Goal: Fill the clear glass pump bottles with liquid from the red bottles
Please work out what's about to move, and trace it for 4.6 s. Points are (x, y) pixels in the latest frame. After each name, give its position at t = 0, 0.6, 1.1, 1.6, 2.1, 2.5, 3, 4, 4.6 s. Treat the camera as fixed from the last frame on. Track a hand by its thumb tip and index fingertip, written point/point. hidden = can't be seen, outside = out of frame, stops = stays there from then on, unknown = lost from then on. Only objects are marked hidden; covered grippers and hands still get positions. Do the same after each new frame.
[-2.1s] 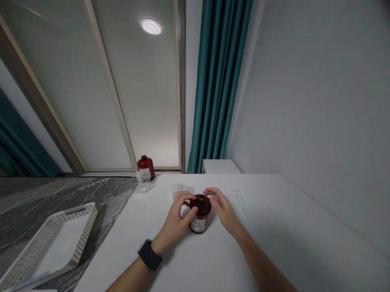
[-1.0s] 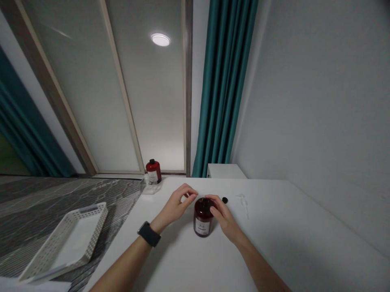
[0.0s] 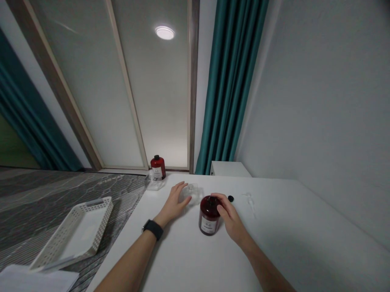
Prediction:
red bottle with white label: (210, 216) (210, 216) (213, 212) (215, 210) (219, 209) (220, 208) (217, 208) (215, 209) (219, 205)
clear square glass bottle: (193, 195) (190, 198) (191, 199) (192, 199) (194, 203) (195, 203) (195, 207) stops
left hand: (189, 197)/(189, 185) (191, 202)/(187, 187) (191, 202)/(189, 188) (191, 203)/(189, 189) (193, 208)/(190, 189) (195, 208)/(189, 189) (198, 215)/(194, 196) stops
right hand: (217, 204)/(211, 196) (210, 210)/(211, 195) (219, 201)/(213, 193) (212, 208)/(218, 189) (226, 205)/(220, 189) (215, 213)/(218, 194) (212, 213)/(216, 194) (208, 215)/(215, 193) (213, 213)/(219, 187)

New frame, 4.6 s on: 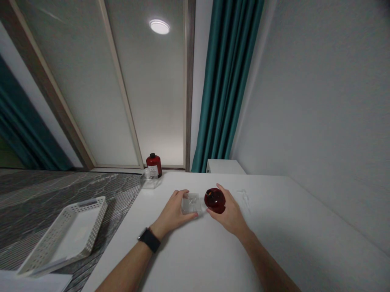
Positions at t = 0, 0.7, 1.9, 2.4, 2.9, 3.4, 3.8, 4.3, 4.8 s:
red bottle with white label: (215, 202) (215, 203) (212, 208) (212, 210) (212, 210) (214, 212) (213, 211) (215, 211) (216, 211)
clear square glass bottle: (193, 205) (193, 206) (194, 211) (193, 209) (194, 210) (193, 207) (195, 210) (197, 211) (198, 211)
left hand: (195, 214)/(190, 193) (194, 216)/(190, 191) (196, 223)/(191, 201) (197, 221)/(194, 197) (198, 222)/(195, 193) (196, 218)/(193, 191) (198, 222)/(195, 194) (201, 224)/(197, 197) (201, 225)/(197, 197)
right hand: (209, 209)/(216, 184) (210, 211)/(214, 189) (211, 219)/(206, 197) (213, 220)/(206, 199) (214, 220)/(205, 200) (215, 222)/(207, 200) (214, 221)/(205, 199) (217, 219)/(205, 200) (217, 220)/(203, 203)

